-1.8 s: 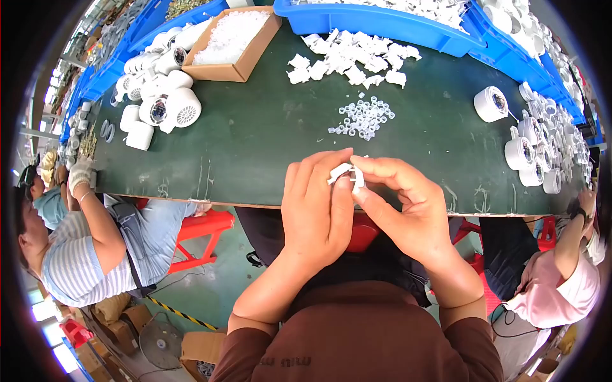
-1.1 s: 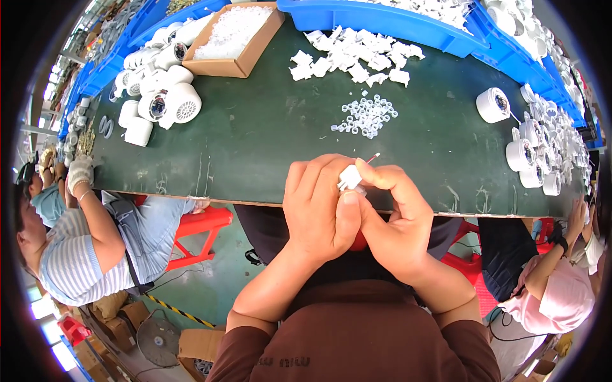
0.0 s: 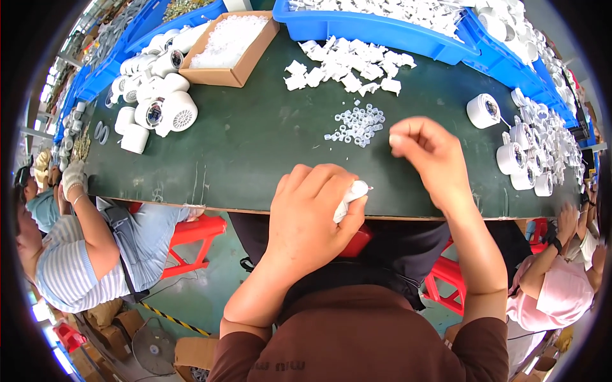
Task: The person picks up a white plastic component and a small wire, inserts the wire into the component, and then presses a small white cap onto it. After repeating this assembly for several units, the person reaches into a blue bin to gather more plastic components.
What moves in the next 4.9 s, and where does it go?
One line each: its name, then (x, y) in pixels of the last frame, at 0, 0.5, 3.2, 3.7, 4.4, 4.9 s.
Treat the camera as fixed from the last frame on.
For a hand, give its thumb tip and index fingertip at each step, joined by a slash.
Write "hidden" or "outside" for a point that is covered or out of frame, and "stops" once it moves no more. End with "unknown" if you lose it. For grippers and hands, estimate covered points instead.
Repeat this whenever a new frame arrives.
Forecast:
left hand: (352, 199)/(353, 184) (353, 200)/(351, 184) (168, 147)/(167, 145) (175, 140)/(174, 134) (183, 141)/(184, 137) (182, 149)/(187, 146)
right hand: (392, 141)/(393, 135) (366, 191)/(361, 184) (385, 181)/(381, 182) (379, 256)/(375, 254) (321, 229)/(314, 220) (345, 212)/(344, 204)

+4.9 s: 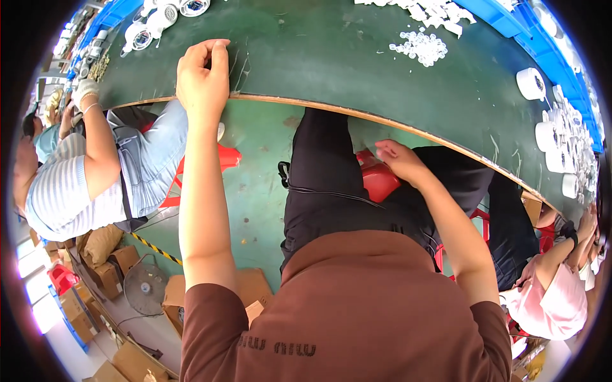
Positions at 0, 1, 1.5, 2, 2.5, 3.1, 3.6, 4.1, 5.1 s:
white round housing with wire: (531, 84) (531, 84) (531, 84) (531, 84) (522, 78) (407, 82) (404, 88) (410, 78) (416, 104)
small white plastic cap: hidden hidden hidden hidden hidden (456, 22) (456, 22) (456, 22) (452, 58)
left hand: (220, 45)/(226, 45) (223, 46)/(229, 50) (217, 52)/(221, 49) (329, 71)/(337, 70) (336, 71)/(345, 71) (409, 119)/(410, 67) (403, 100)/(409, 81) (412, 91)/(414, 81) (407, 87)/(412, 95)
right hand: (376, 153)/(376, 146) (314, 148)/(307, 135) (347, 149)/(350, 144) (543, 150)/(543, 143) (511, 96)/(528, 72) (445, 114)/(462, 57) (430, 101)/(428, 88) (426, 95)/(428, 88) (454, 70)/(452, 54)

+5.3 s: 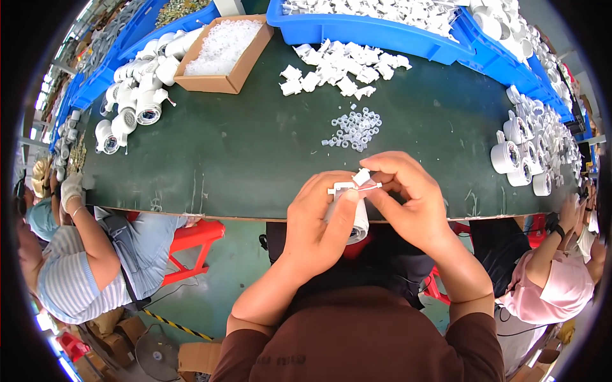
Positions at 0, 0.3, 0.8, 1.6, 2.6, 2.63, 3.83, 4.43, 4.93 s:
white round housing with wire: (354, 218) (351, 220) (332, 188) (328, 210) (331, 209) (331, 209) (331, 210) (291, 209) (164, 115)
white round housing with wire: (505, 158) (505, 158) (505, 158) (505, 158) (505, 158) (505, 158) (505, 158) (505, 158) (486, 160)
small white plastic cap: (362, 177) (369, 177) (349, 190) (327, 192) (340, 189) (340, 189) (334, 196) (314, 192) hidden
left hand: (351, 194)/(359, 191) (343, 195)/(352, 194) (335, 193)/(339, 167) (337, 202)/(332, 180) (338, 199)/(337, 181) (339, 199)/(337, 181) (338, 202)/(335, 184) (302, 195)/(299, 181) (280, 173)/(262, 135)
right hand: (373, 189)/(364, 163) (373, 191)/(363, 164) (350, 209)/(347, 174) (353, 193)/(347, 184) (381, 155)/(382, 151) (381, 155)/(383, 151) (348, 189)/(343, 183) (354, 196)/(347, 187) (469, 165)/(491, 142)

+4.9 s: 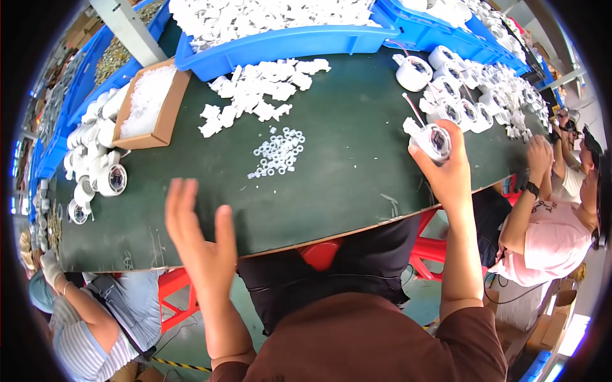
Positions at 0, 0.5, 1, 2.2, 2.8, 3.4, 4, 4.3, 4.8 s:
white round housing with wire: (432, 142) (274, 226) (268, 228) (263, 241) (265, 240) (266, 239) (252, 224) (250, 224) (255, 239)
small white plastic cap: hidden hidden hidden hidden hidden (354, 152) (284, 221) (279, 220) (273, 220)
small white plastic cap: hidden hidden hidden hidden (337, 136) (336, 153) (346, 146) stops
bunch of white plastic caps: hidden (284, 79) (284, 79) (303, 93) (327, 114) stops
left hand: (220, 213)/(192, 183) (292, 229)/(266, 196) (273, 230)/(270, 215) (265, 230)/(271, 221) (263, 230)/(267, 222) (266, 232)/(268, 221) (266, 223)/(261, 197) (265, 229)/(258, 196) (273, 238)/(269, 207)
right hand: (416, 150)/(436, 120) (304, 252)/(290, 202) (289, 224)/(280, 217) (307, 101)/(302, 81) (354, 147)/(342, 130) (354, 158)/(351, 140) (294, 233)/(274, 202) (289, 235)/(272, 202) (284, 241)/(275, 209)

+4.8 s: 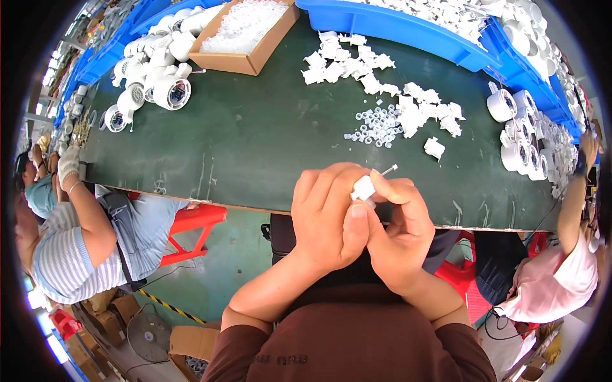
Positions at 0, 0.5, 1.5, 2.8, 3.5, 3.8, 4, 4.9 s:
white round housing with wire: (362, 199) (343, 207) (348, 205) (316, 208) (150, 140) (150, 140) (150, 140) hidden
white round housing with wire: (514, 157) (514, 157) (514, 157) (514, 157) (489, 168) (453, 180) (456, 183) (398, 186)
small white plastic cap: (363, 187) (352, 190) (366, 191) (348, 193) hidden hidden hidden hidden
left hand: (365, 205)/(364, 173) (355, 201)/(355, 180) (362, 198)/(362, 179) (339, 198)/(343, 188) (320, 181)/(326, 160) (302, 171)/(304, 161) (209, 153)/(197, 147) (409, 206)/(393, 153)
right hand: (360, 212)/(371, 177) (369, 198)/(372, 188) (404, 176)/(401, 168) (365, 189)/(355, 182) (477, 170)/(502, 155) (446, 190)/(474, 155) (449, 191)/(470, 158) (385, 205)/(413, 158)

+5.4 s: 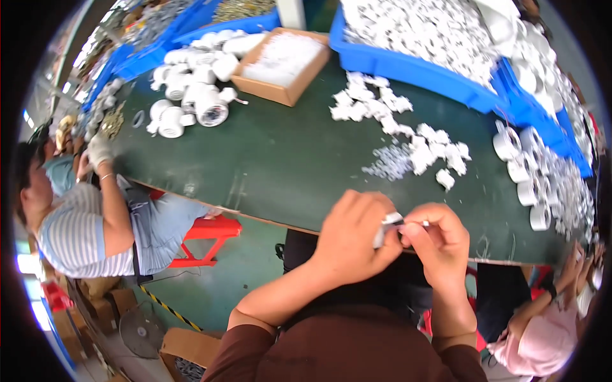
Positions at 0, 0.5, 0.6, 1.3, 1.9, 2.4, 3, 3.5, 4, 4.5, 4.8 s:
white round housing with wire: (385, 228) (392, 227) (389, 226) (385, 238) (376, 210) (374, 209) (362, 234) (361, 225) (374, 223) (381, 222) (382, 225)
small white plastic cap: (445, 179) (445, 179) (445, 179) (402, 216) (387, 220) (378, 220) (367, 224) (372, 223) (384, 216) stops
left hand: (389, 229)/(391, 212) (391, 229)/(391, 217) (385, 227)/(386, 219) (385, 230)/(388, 223) (371, 214)/(377, 196) (371, 226)/(378, 198) (372, 229)/(373, 210) (370, 237)/(378, 216) (378, 226)/(384, 208) stops
right hand: (408, 229)/(410, 218) (401, 228)/(400, 223) (405, 230)/(403, 222) (401, 224)/(401, 199) (385, 234)/(385, 203) (371, 236)/(381, 206) (382, 230)/(381, 220) (393, 215)/(387, 220) (411, 189)/(413, 183) (396, 219)/(392, 210) (389, 218)/(388, 213)

